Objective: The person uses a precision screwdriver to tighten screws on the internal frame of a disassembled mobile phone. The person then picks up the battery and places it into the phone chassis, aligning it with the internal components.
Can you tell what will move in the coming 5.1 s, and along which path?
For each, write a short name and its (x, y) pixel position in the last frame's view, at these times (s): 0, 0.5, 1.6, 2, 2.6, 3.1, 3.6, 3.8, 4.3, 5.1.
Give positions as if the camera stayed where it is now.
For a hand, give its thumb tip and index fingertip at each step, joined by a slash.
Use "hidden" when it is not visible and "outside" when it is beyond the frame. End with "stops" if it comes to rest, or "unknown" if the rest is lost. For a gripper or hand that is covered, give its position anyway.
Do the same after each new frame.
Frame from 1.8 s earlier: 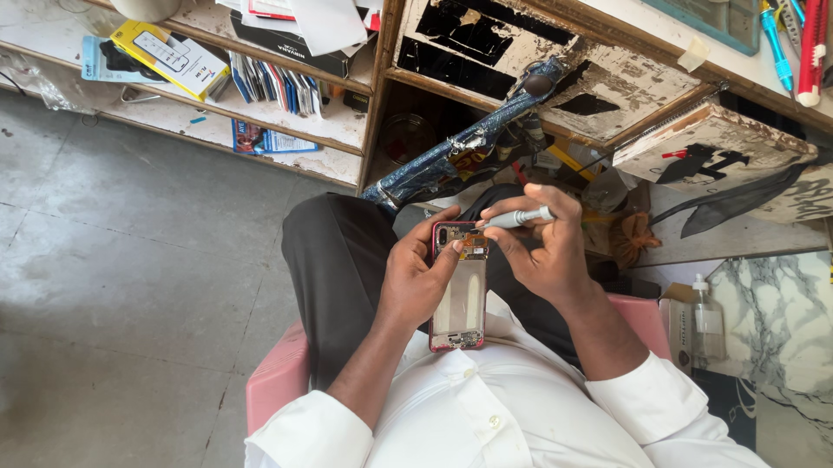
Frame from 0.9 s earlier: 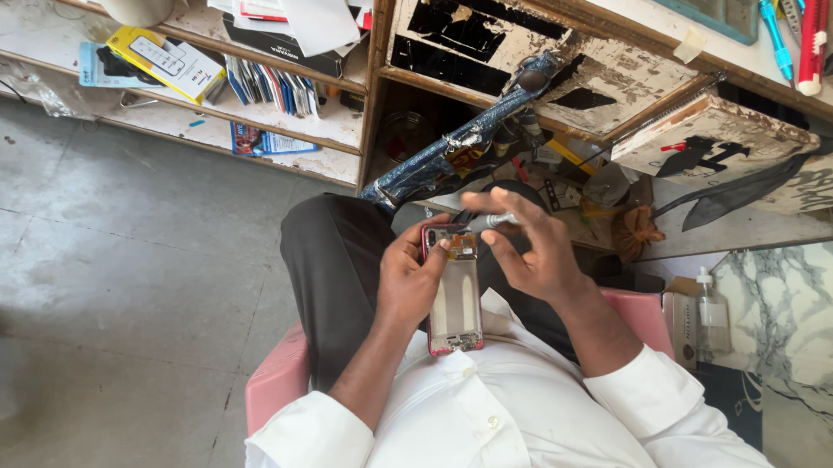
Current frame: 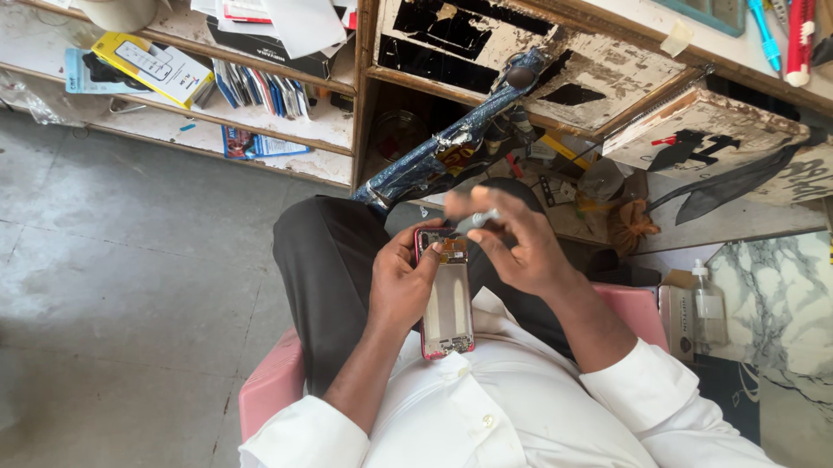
red-edged phone chassis: (445, 292) (443, 293) (455, 269) (465, 254) (459, 263) (461, 268) (471, 262) (470, 261) (464, 258) (465, 265)
silver precision screwdriver: (474, 222) (475, 222) (508, 226) (525, 220) (514, 218) (512, 212) (547, 223) (500, 237) (472, 255) (465, 256)
left hand: (439, 244)/(441, 223) (438, 244)/(441, 225) (454, 244)/(453, 208) (441, 235)/(452, 215) (437, 235)/(448, 216) (438, 235)/(451, 214) (446, 238)/(443, 210) (444, 239)/(428, 198) (440, 237)/(424, 197) (439, 244)/(429, 205)
right hand: (473, 235)/(481, 192) (463, 234)/(476, 199) (482, 236)/(480, 230) (497, 226)/(501, 228) (485, 222)/(485, 219) (486, 212)/(479, 209) (571, 197)/(524, 206) (497, 240)/(478, 220) (452, 257)/(452, 230) (451, 258)/(446, 235)

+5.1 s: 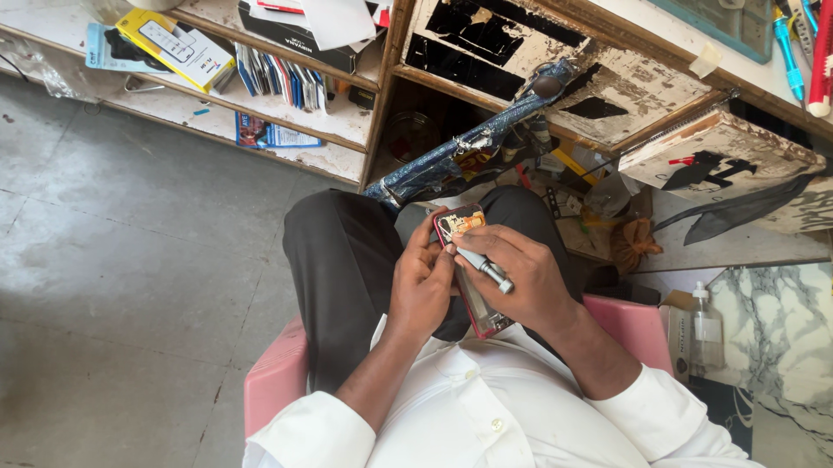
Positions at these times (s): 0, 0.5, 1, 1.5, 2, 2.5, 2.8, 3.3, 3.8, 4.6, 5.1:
red-edged phone chassis: (475, 270) (474, 267) (475, 270) (472, 274) (471, 271) (471, 271) (478, 274) (479, 272) (481, 271) (481, 279) (483, 287)
silver precision screwdriver: (479, 261) (485, 267) (488, 266) (482, 270) (477, 272) (474, 270) (483, 263) (499, 254) (506, 261) (531, 235) (514, 246)
left hand: (451, 247)/(443, 208) (451, 244)/(445, 205) (453, 247)/(448, 208) (450, 250)/(448, 213) (449, 249)/(443, 207) (449, 245)/(447, 210) (454, 246)/(452, 210) (457, 247)/(453, 210) (459, 246)/(456, 208) (466, 256)/(468, 214) (475, 262)/(481, 221)
right hand: (464, 262)/(462, 238) (470, 268)/(468, 242) (470, 270)/(468, 244) (469, 276)/(462, 251) (462, 271)/(457, 249) (461, 267)/(459, 248) (466, 259)/(469, 237) (478, 251)/(483, 228) (482, 254)/(492, 236) (502, 230)/(498, 213) (490, 240)/(493, 230)

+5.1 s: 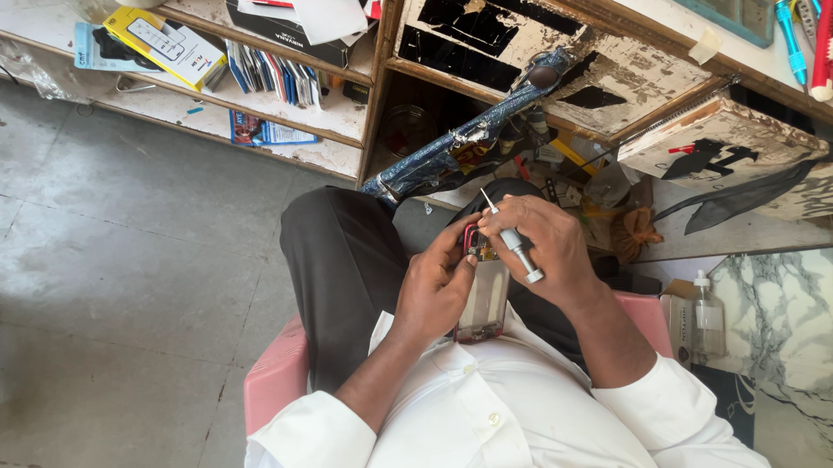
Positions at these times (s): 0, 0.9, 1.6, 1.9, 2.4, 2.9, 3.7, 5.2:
red-edged phone chassis: (483, 281) (483, 269) (482, 270) (482, 269) (481, 263) (482, 265) (482, 274) (472, 261)
silver precision screwdriver: (513, 239) (503, 257) (509, 255) (508, 255) (516, 242) (509, 247) (507, 253) (562, 230)
left hand: (474, 256)/(479, 215) (464, 246)/(456, 204) (468, 249)/(458, 203) (467, 248)/(458, 202) (467, 250)/(452, 197) (469, 253)/(455, 199) (470, 259)/(465, 204) (455, 242)/(432, 183)
right hand: (488, 234)/(491, 224) (478, 255)/(486, 243) (482, 259)/(489, 244) (482, 260)/(490, 244) (486, 251)/(502, 222) (474, 239)/(488, 224) (471, 249)/(490, 237) (526, 224)/(538, 216)

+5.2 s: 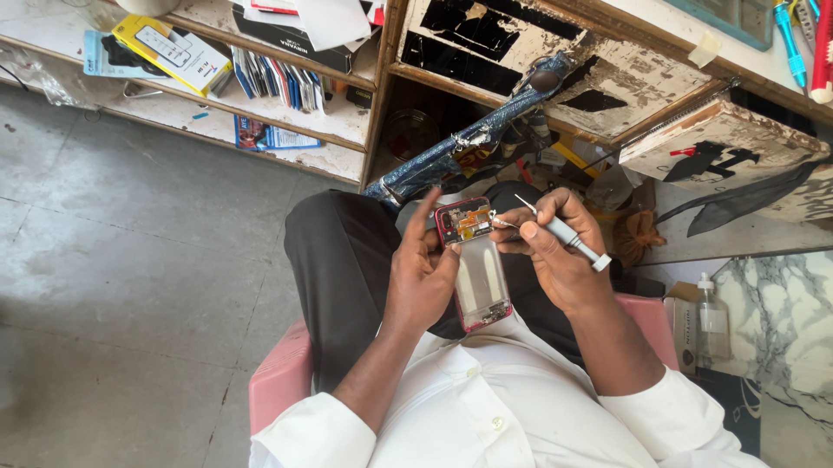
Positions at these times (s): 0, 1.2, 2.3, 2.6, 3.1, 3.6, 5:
red-edged phone chassis: (474, 264) (465, 274) (467, 270) (466, 275) (468, 269) (470, 268) (459, 252)
silver precision screwdriver: (564, 233) (516, 265) outside (730, 2) stops
left hand: (457, 245)/(434, 187) (466, 246)/(464, 247) (464, 242)/(466, 243) (465, 246)/(469, 246) (454, 242)/(470, 234) (447, 248)/(423, 185) (437, 229)/(420, 180)
right hand: (527, 227)/(540, 219) (473, 259)/(494, 252) (711, 29)/(719, 28) (471, 274)/(469, 236) (522, 214)/(527, 213) (557, 197)/(549, 183) outside

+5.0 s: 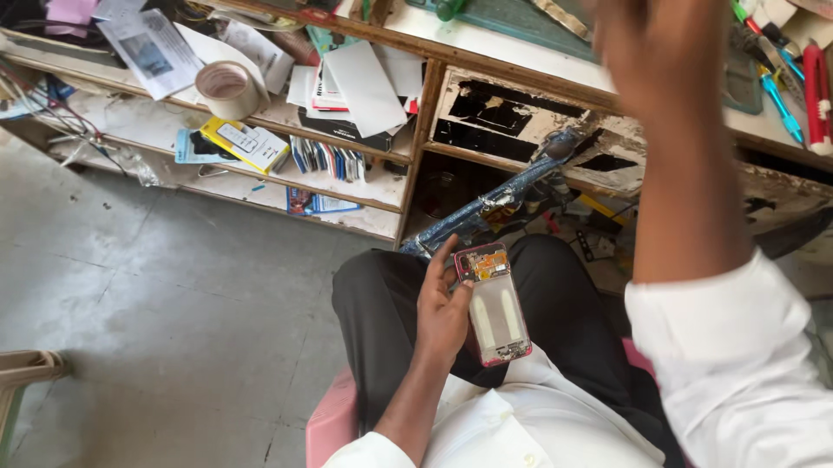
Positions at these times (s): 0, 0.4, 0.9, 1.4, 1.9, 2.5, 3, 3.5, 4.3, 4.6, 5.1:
red-edged phone chassis: (492, 304) (490, 306) (497, 311) (473, 286) (479, 281) (490, 288) (507, 300) (500, 308) (485, 301) (475, 305) (477, 313)
left hand: (470, 283)/(453, 238) (457, 289)/(448, 246) (470, 289)/(459, 249) (439, 269)/(430, 249) (427, 264)/(427, 253) (440, 267)/(454, 259) (460, 280)/(471, 263) (453, 277)/(463, 271) (414, 273)/(437, 235) (404, 271)/(445, 238) (406, 273)/(450, 250)
right hand: outside/(603, 13) (534, 264)/(525, 248) (515, 305)/(504, 291) (512, 310)/(500, 290) (534, 289)/(514, 280) (538, 293)/(523, 281) (531, 306)/(530, 293) (522, 312)/(520, 298) (497, 336)/(497, 313) (483, 352)/(484, 306) (490, 333)/(484, 283)

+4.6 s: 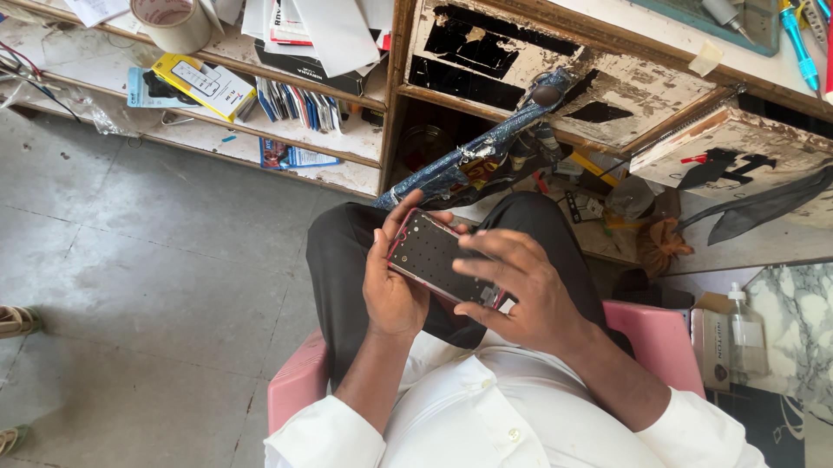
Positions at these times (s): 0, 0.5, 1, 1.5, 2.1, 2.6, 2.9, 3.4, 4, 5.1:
red-edged phone chassis: (449, 263) (453, 271) (446, 268) (460, 259) (482, 255) (483, 251) (473, 249) (446, 260) (444, 267) (458, 265)
left hand: (373, 226)/(419, 191) (377, 228)/(426, 205) (416, 236)/(419, 208) (409, 250)/(417, 202) (439, 255)/(439, 225) (440, 248)/(442, 229) (439, 241)/(419, 210) (436, 245)/(413, 214) (437, 249)/(414, 217) (452, 266)/(432, 208)
right hand: (457, 312)/(459, 264) (466, 292)/(461, 240) (460, 312)/(465, 238) (477, 311)/(468, 231) (534, 250)/(476, 267) (537, 242)/(472, 257) (519, 249)/(464, 244) (490, 290)/(471, 248) outside outside

